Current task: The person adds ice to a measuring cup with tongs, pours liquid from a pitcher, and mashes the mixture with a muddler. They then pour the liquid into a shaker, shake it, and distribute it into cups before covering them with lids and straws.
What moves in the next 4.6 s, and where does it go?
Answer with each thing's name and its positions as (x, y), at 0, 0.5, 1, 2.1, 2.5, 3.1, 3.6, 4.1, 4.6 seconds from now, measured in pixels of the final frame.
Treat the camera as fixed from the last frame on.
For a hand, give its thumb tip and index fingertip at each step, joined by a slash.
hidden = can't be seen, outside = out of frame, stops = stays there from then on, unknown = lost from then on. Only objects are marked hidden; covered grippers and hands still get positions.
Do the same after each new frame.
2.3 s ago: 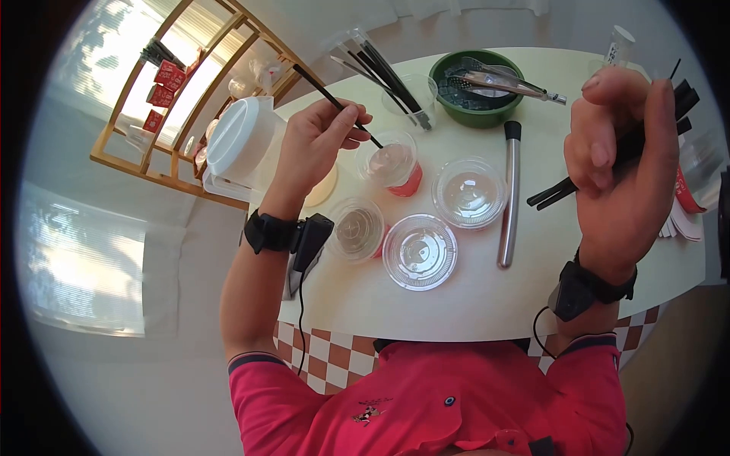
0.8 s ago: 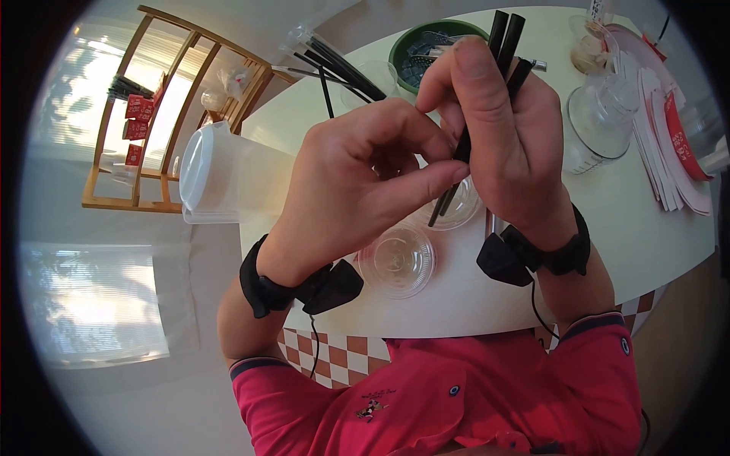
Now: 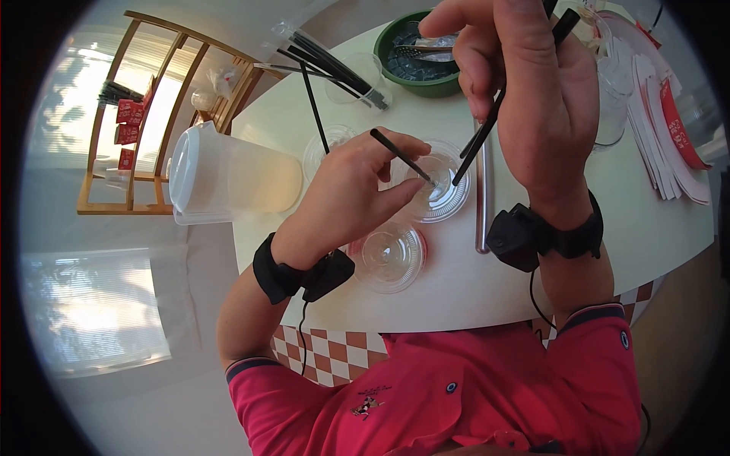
black straw: hidden hidden hidden (427, 167) (345, 174) (242, 219) (294, 227) (287, 247) (298, 246)
black straw: hidden hidden hidden (519, 112) (443, 171) (399, 222) (391, 232) (382, 233) (386, 253)
left hand: (412, 184)/(420, 145) (347, 111)/(341, 83) (333, 88)/(334, 82) (299, 170)/(288, 126) (329, 232)/(324, 191) (256, 228)/(266, 220) (304, 236)/(307, 226) (291, 232)/(296, 229) (310, 237)/(304, 214)
right hand: outside/(431, 37) outside/(439, 42) outside/(450, 30) (432, 51)/(385, 137) (338, 170)/(337, 177) (327, 188)/(345, 207) (324, 210)/(341, 223) (332, 240)/(354, 235) (360, 270)/(356, 246)

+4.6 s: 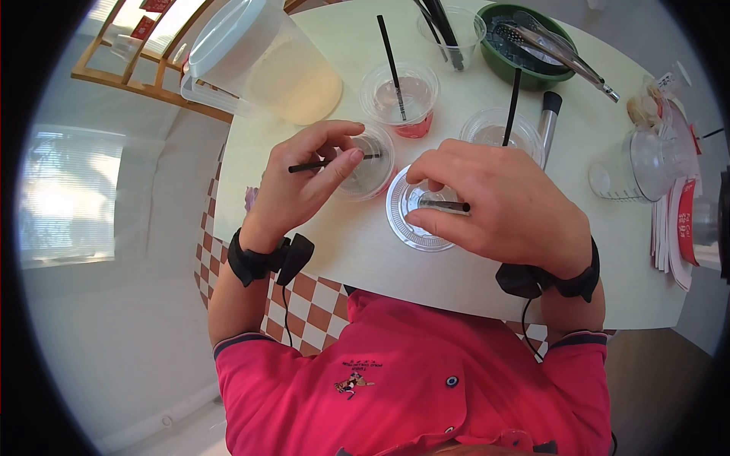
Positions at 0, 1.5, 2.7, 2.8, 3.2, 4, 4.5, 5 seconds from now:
left hand: (356, 156)/(357, 129) (281, 192)/(298, 195) (351, 217)/(306, 161) (350, 212)/(302, 161) (374, 401)/(413, 339) (378, 431)/(425, 395) (385, 422)/(426, 386) (366, 441)/(424, 396)
right hand: (422, 213)/(423, 184) (281, 364)/(265, 343) (481, 260)/(502, 227) (473, 257)/(491, 239) (361, 377)/(384, 360) (308, 370)/(320, 340) (305, 365)/(314, 335) (305, 364)/(308, 335)

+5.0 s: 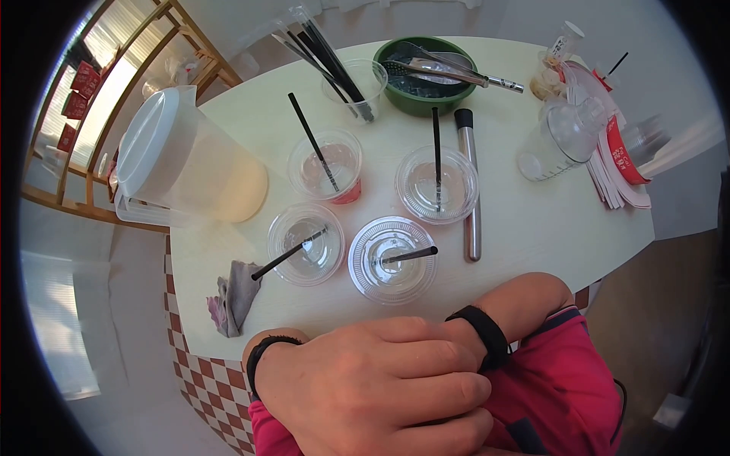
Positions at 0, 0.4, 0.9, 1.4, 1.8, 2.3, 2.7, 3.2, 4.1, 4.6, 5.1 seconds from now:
black straw: (437, 158) (437, 158) (437, 158) (437, 158) (437, 158) (437, 158) (437, 158) (437, 166) (346, 202) (283, 161) hidden
black straw: (411, 255) (411, 255) (411, 255) (411, 255) (411, 255) (411, 248) (581, 142) (438, 125) hidden hidden hidden
clear lidded plastic cup: (307, 244) (307, 244) (307, 244) (307, 244) (307, 244) (307, 244) (307, 244) (307, 244) (307, 244) (307, 245) (326, 239)
left hand: outside/(477, 419) outside/(479, 417) outside/(478, 417) outside/(476, 414) (457, 454)/(490, 408) (427, 404)/(332, 419) (410, 280)/(399, 204) (448, 246)/(442, 189) (281, 310)/(260, 281) (294, 273)/(280, 245) (328, 226)/(309, 185)
right hand: (351, 445)/(340, 419) (350, 443)/(335, 420) (348, 440)/(331, 418) (347, 438)/(325, 418) (382, 423)/(358, 397) (419, 273)/(413, 255) (605, 55)/(562, 72) (422, 144)/(437, 139) (311, 243)/(309, 211) (221, 115)/(256, 129) (288, 132)/(304, 124)

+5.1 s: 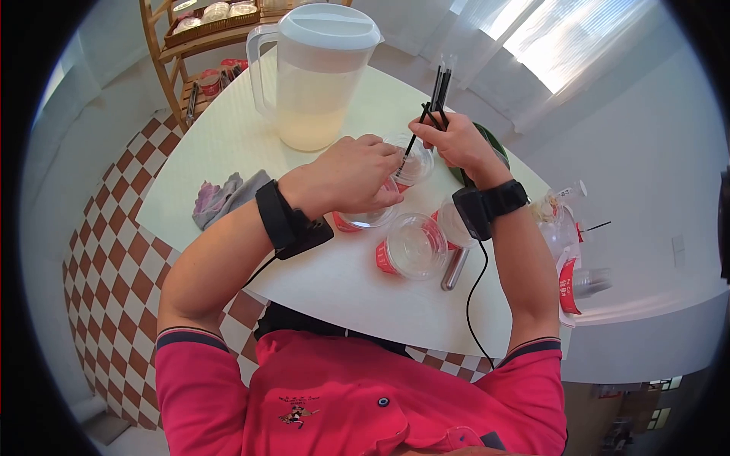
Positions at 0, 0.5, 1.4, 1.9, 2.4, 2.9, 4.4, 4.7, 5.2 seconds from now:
black straw: (414, 138) (545, 115) hidden hidden hidden hidden hidden hidden hidden
clear lidded plastic cup: (365, 207) (368, 205) (354, 199) (354, 199) (354, 199) (354, 199) (344, 185) (392, 191) (457, 201)
red paper cup sleeve: (346, 222) (346, 222) (346, 222) (346, 222) hidden hidden (351, 205) (397, 215) (437, 248)
left hand: (393, 196)/(392, 163) (391, 196)/(400, 161) (400, 220)/(430, 178) (287, 255)/(286, 226) (291, 256)/(292, 243) (291, 254)/(294, 245) (350, 214)/(337, 145) (395, 234)/(387, 139) (483, 223)/(458, 126)
right hand: (415, 123)/(417, 127) (576, 102)/(549, 107) (606, 233)/(582, 234) (495, 75)/(483, 98) (435, 112)/(440, 113) (501, 167)/(508, 148) (479, 253)/(477, 255) (440, 262)/(491, 204) (437, 279)/(507, 213)

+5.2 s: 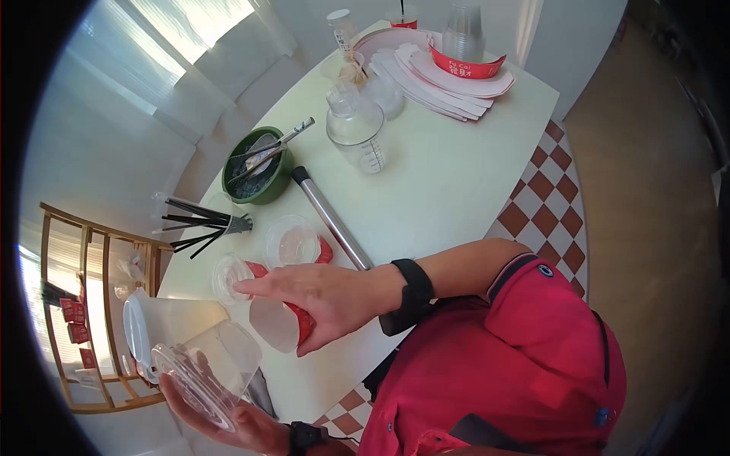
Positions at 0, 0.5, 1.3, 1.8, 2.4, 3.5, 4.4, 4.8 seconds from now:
clear lidded plastic cup: (209, 372) (231, 379) (243, 351) stops
clear lidded plastic cup: (299, 313) (299, 313) (299, 313) (299, 313) (303, 312) (252, 356) (293, 348) (291, 341)
red paper cup sleeve: (285, 324) (452, 70) (460, 82) stops
red paper cup sleeve: hidden (328, 309) hidden hidden hidden (356, 321) (411, 76) (416, 75)
left hand: (209, 390)/(163, 368) (244, 388)/(205, 379) (270, 355)/(223, 353) (329, 350)/(274, 326) (323, 329)/(269, 309) (278, 371)/(211, 349) (314, 354)/(273, 338) (316, 350)/(262, 337)
right hand: (302, 348)/(238, 281) (436, 84)/(463, 47) (451, 96)/(458, 67) (362, 281)/(342, 262) (340, 340)/(301, 286) (361, 341)/(319, 284) (400, 80)/(414, 62) (408, 78)/(411, 52)

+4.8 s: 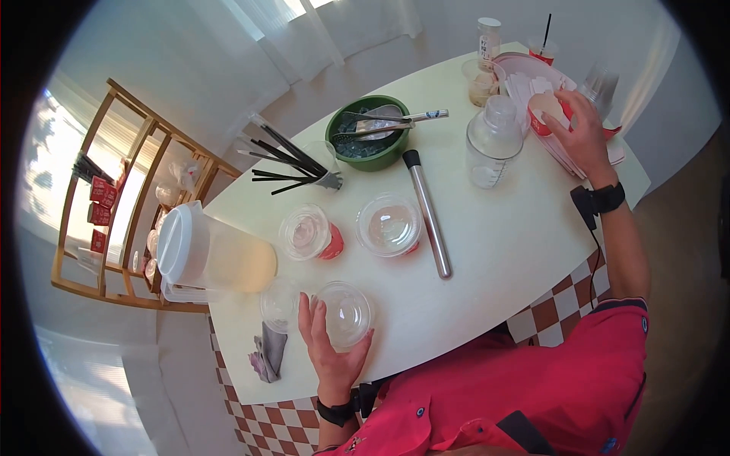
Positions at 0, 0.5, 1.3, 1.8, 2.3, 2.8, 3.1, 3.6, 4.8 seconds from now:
clear lidded plastic cup: (389, 225) (389, 225) (390, 220) (368, 217) (370, 229) (389, 228) stops
clear lidded plastic cup: (309, 234) (309, 234) (309, 234) (309, 234) (309, 234) (309, 234) (309, 234) (314, 230) (265, 239)
red paper cup sleeve: (408, 247) (408, 247) (403, 237) (411, 240) (549, 170) (531, 148) (525, 156) stops
left hand: (363, 333)/(322, 302) (335, 373)/(320, 356) (402, 247)/(398, 182) (391, 237)/(376, 163) (395, 257)/(393, 194) (395, 271)/(390, 195) (342, 262)/(322, 199) (321, 250)/(304, 196) (267, 269)/(240, 208)
right hand: (550, 117)/(559, 95) (462, 265)/(462, 220) (396, 258)/(407, 198) (406, 264)/(414, 196) (534, 182)/(558, 146) (524, 165)/(545, 127) (554, 195)/(570, 158) (493, 235)/(495, 189) (329, 243)/(335, 231)

